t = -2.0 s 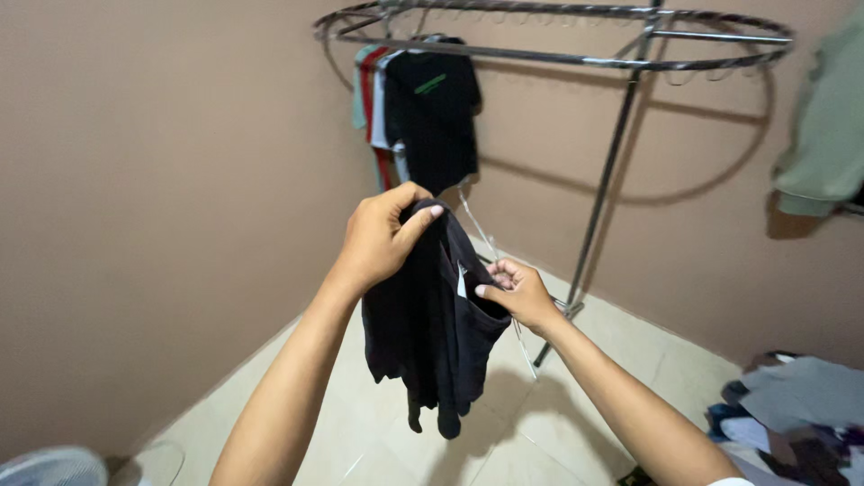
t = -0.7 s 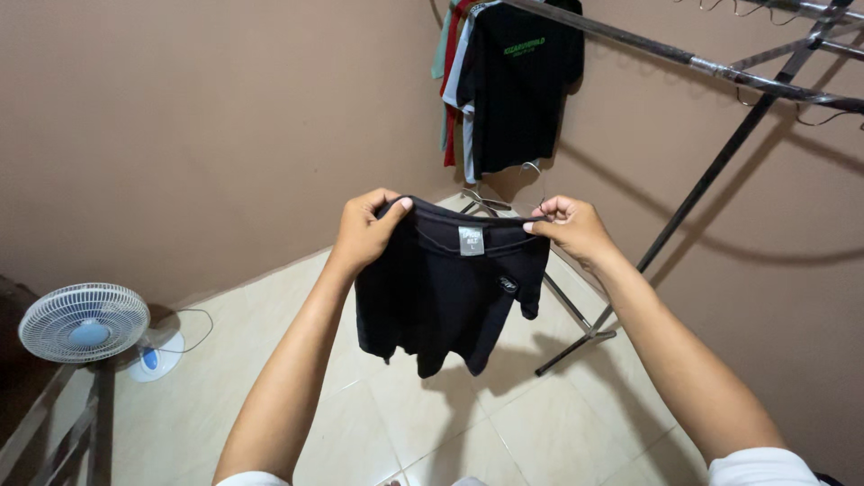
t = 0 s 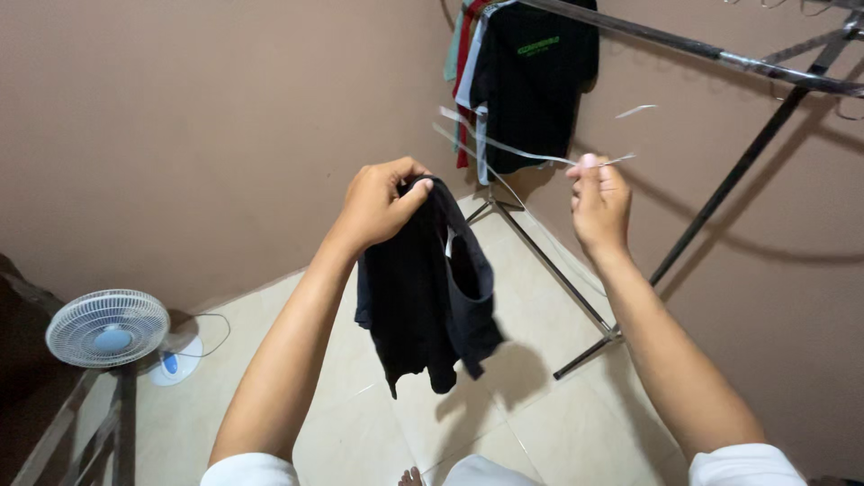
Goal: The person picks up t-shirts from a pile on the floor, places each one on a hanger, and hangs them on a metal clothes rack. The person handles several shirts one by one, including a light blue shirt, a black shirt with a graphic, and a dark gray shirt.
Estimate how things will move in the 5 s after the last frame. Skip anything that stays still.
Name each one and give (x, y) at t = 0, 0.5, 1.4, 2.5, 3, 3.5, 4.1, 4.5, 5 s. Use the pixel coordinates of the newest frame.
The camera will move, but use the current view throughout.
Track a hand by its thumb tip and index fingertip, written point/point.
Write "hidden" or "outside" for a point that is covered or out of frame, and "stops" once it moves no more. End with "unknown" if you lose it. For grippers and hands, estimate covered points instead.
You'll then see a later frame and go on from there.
dark navy t-shirt with oval logo: (424, 290) (407, 273) (376, 272) (501, 305) (480, 311) (491, 301) (474, 305) (468, 298) (499, 274)
silver wire hanger: (556, 182) (539, 118) (464, 216) (518, 200) (515, 196) (513, 189) (484, 186) (480, 171) (503, 137)
left hand: (428, 182)/(426, 177) (418, 157)/(417, 153) (331, 132)/(335, 133) (407, 208)/(409, 205) (427, 230)/(433, 218) (422, 238)/(431, 223) (425, 208)/(425, 202) (419, 201)/(421, 190) (396, 191)/(394, 186)
right hand: (587, 158)/(571, 177) (611, 111)/(569, 115) (502, 203)/(485, 213) (518, 181)/(516, 196) (516, 172)/(512, 191) (515, 160)/(510, 178) (512, 202)/(514, 184) (561, 192)/(562, 189) (587, 163)/(584, 157)

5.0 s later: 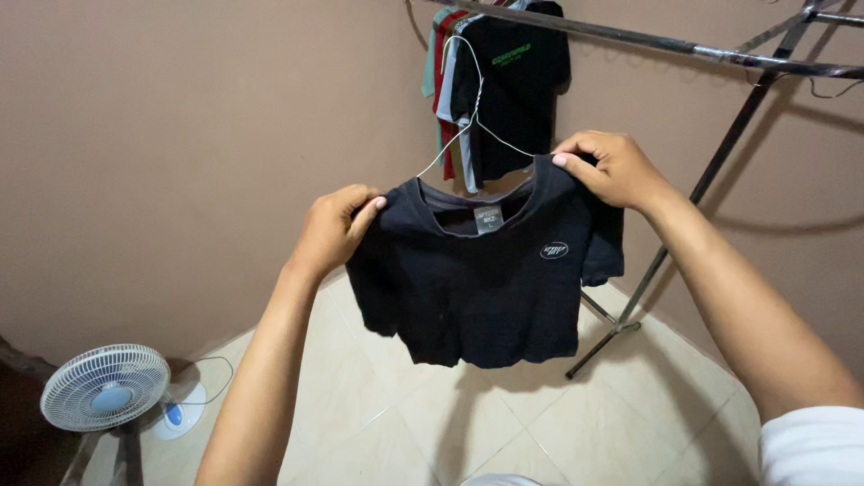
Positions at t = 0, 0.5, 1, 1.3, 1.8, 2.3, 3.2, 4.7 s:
dark navy t-shirt with oval logo: (486, 273) (475, 273) (481, 275) (492, 279) (503, 284) (495, 248) (510, 183) (506, 134)
silver wire hanger: (478, 143) (486, 141) (497, 146) (501, 146) (508, 126) (522, 113) (537, 36) outside
left hand: (382, 201)/(380, 197) (380, 200)/(389, 188) (384, 198)/(385, 187) (395, 198)/(399, 187) (420, 177)/(421, 170) (446, 149)/(446, 147) (473, 70)/(470, 66) (465, 63)/(463, 60)
right hand: (559, 161)/(556, 156) (569, 158)/(564, 155) (579, 164)/(573, 161) (582, 168)/(576, 161) (578, 161)/(576, 156) (576, 158)/(574, 155) (582, 82)/(578, 80) (571, 30)/(571, 18)

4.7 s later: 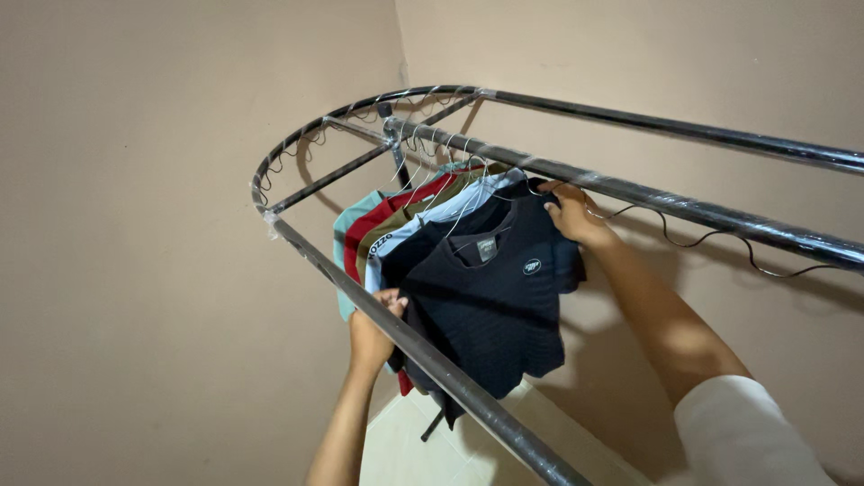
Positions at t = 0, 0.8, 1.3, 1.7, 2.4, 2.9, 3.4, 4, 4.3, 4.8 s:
dark navy t-shirt with oval logo: (483, 308) (481, 304) (487, 320) (520, 298) stops
left hand: (401, 300)/(397, 293) (402, 351)/(403, 349) (407, 388)/(406, 386) (426, 415)/(427, 414) outside/(474, 451) outside outside unknown
right hand: (547, 204)/(541, 188) (553, 229)/(555, 218) (573, 215)/(576, 208) (572, 267)/(571, 252) (585, 463)/(606, 412) outside unknown

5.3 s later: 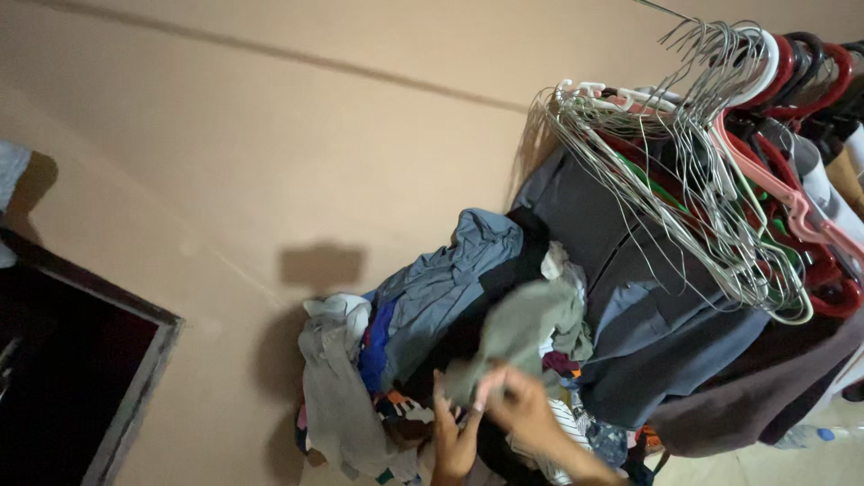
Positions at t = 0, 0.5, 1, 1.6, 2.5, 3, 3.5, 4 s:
gray-green t-shirt with lettering: (524, 331) (494, 463) (462, 426) (367, 457) outside outside hidden hidden
left hand: (477, 404)/(440, 376) (482, 440)/(479, 408) outside/(500, 479) outside outside unknown
right hand: (490, 396)/(487, 398) (549, 440)/(523, 417) (564, 448)/(528, 404) outside outside unknown

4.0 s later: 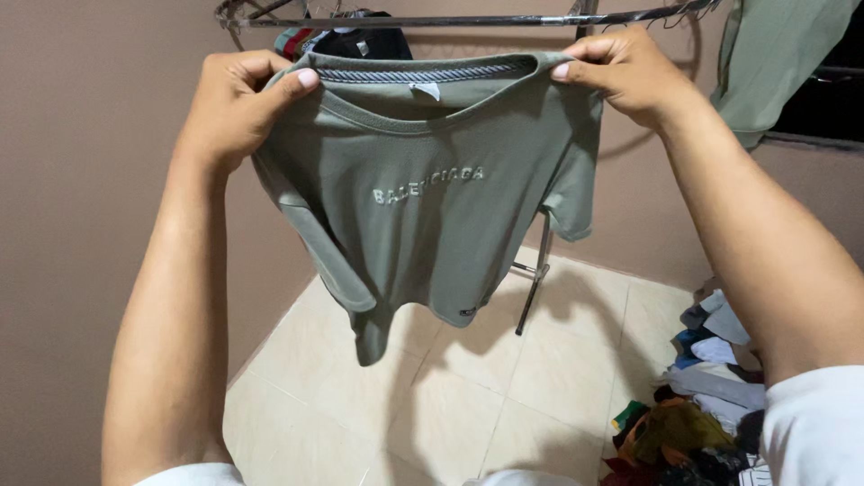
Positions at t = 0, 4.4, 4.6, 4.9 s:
gray-green t-shirt with lettering: (429, 196) (598, 279) (599, 284) (605, 288)
left hand: (311, 78)/(308, 85) (586, 228)/(574, 236) (588, 228)/(575, 237) (595, 229)/(586, 236)
right hand: (558, 75)/(552, 67) outside outside unknown

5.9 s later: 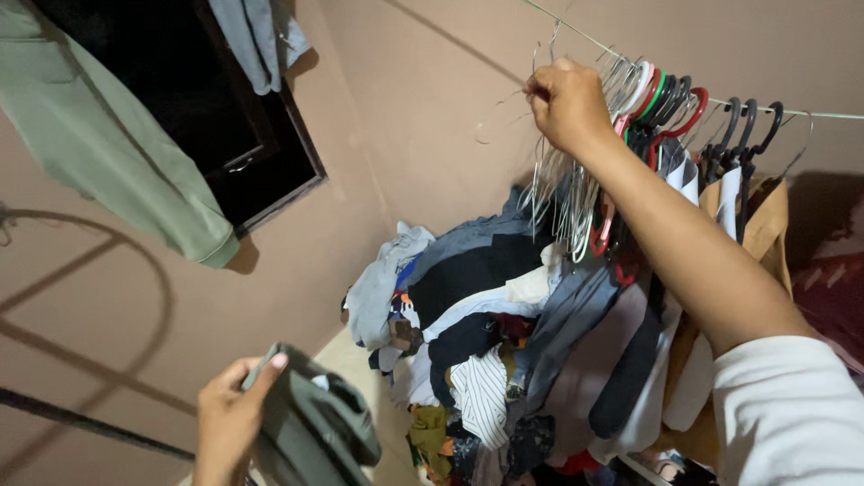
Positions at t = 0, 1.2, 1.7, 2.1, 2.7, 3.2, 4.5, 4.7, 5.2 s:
gray-green t-shirt with lettering: (313, 425) (439, 279) (472, 259) (409, 258) (357, 269) (299, 391) outside outside outside
silver wire hanger: (543, 135) (530, 109) (530, 117) (506, 130) (384, 170) (292, 254) outside outside outside
left hand: (277, 362)/(280, 369) (504, 207)/(498, 177) (501, 212)/(495, 193) (426, 198)/(423, 189) (333, 199)/(326, 194) (229, 317)/(220, 307) outside outside outside
right hand: (535, 95)/(531, 89) (536, 61)/(538, 60) (538, 74)/(540, 72) (508, 91)/(509, 88) (381, 133)/(377, 143) (273, 234)/(261, 239) outside outside outside

